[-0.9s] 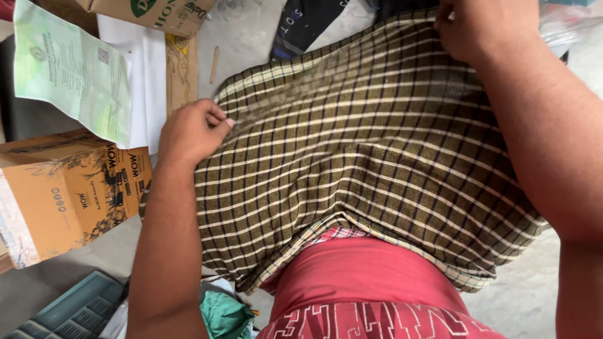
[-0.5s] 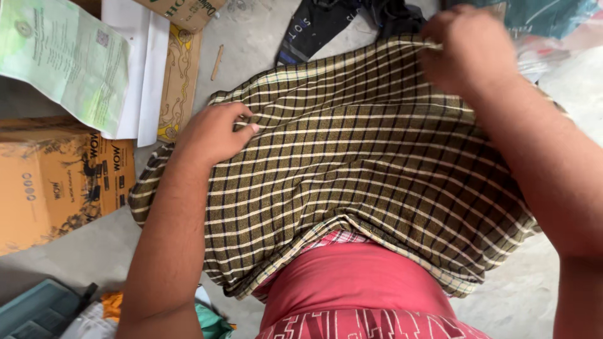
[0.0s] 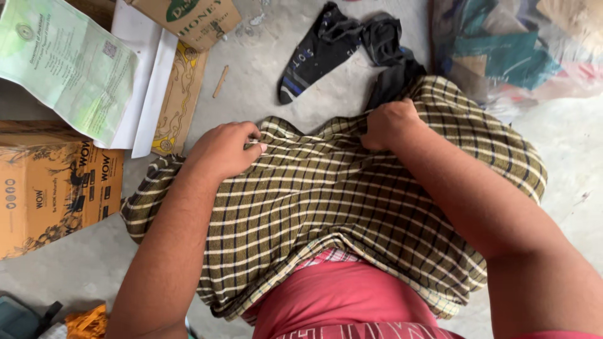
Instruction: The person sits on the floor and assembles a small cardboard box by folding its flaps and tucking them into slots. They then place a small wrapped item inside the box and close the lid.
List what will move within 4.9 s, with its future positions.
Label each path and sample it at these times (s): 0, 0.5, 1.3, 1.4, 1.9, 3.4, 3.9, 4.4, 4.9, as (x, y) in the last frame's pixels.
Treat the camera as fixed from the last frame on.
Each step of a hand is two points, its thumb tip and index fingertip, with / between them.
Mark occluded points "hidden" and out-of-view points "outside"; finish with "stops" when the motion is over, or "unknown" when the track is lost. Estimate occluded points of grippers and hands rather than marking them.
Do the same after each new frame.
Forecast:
plain dark grey sock: (396, 83) (387, 65) outside outside (422, 43) (369, 46) (314, 76) (314, 57) (300, 120)
black sock with white lettering: hidden hidden outside (420, 1) (397, 17) (385, 3) stops
left hand: (262, 148)/(254, 134) (265, 147)/(255, 134) (266, 141)/(258, 126) (277, 140)/(270, 124) (349, 169)/(334, 151) (326, 93)/(319, 78) (342, 70)/(344, 65) (315, 51)/(315, 49) (335, 88)/(340, 66)
right hand: (363, 139)/(379, 129) (373, 109)/(382, 96) outside/(480, 0) (455, 5)/(459, 3) (409, 72)/(415, 59) (409, 41)/(418, 40) (366, 44)/(370, 44) (388, 37)/(395, 33) (339, 98)/(339, 84)

